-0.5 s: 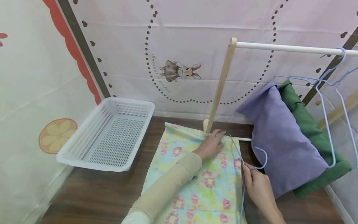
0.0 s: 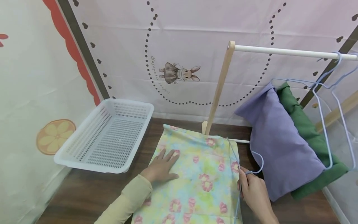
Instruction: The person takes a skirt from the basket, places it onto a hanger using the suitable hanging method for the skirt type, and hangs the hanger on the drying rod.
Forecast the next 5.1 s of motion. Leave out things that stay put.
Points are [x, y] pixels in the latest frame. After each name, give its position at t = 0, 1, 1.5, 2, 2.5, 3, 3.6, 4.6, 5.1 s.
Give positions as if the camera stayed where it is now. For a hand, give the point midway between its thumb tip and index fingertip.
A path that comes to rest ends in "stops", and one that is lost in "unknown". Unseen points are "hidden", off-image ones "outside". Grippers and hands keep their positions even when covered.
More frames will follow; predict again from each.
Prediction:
pastel floral skirt: [193, 184] [193, 184] [193, 184] [193, 184] [193, 184] [193, 184] [188, 183] [197, 185] [199, 189]
blue wire hanger: [241, 173] [226, 176] [219, 173] [211, 171] [203, 169] [199, 167] [207, 162] [221, 144] [221, 148]
right hand: [229, 170] [216, 179] [211, 178] [202, 177] [193, 172] [190, 170] [197, 164] [207, 148] [209, 150]

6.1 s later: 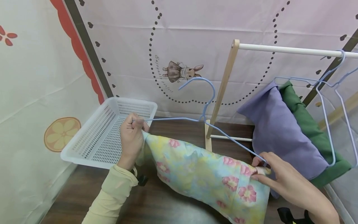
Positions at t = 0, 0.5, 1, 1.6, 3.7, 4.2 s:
pastel floral skirt: [205, 174] [206, 170] [206, 166] [208, 177] hidden [269, 142]
blue wire hanger: [204, 122] [211, 126] [210, 123] [215, 129] hidden [298, 86]
left hand: [134, 123] [139, 131] [142, 133] [144, 137] [155, 135] [155, 136]
right hand: [244, 171] [254, 158] [252, 152] [249, 155] unknown

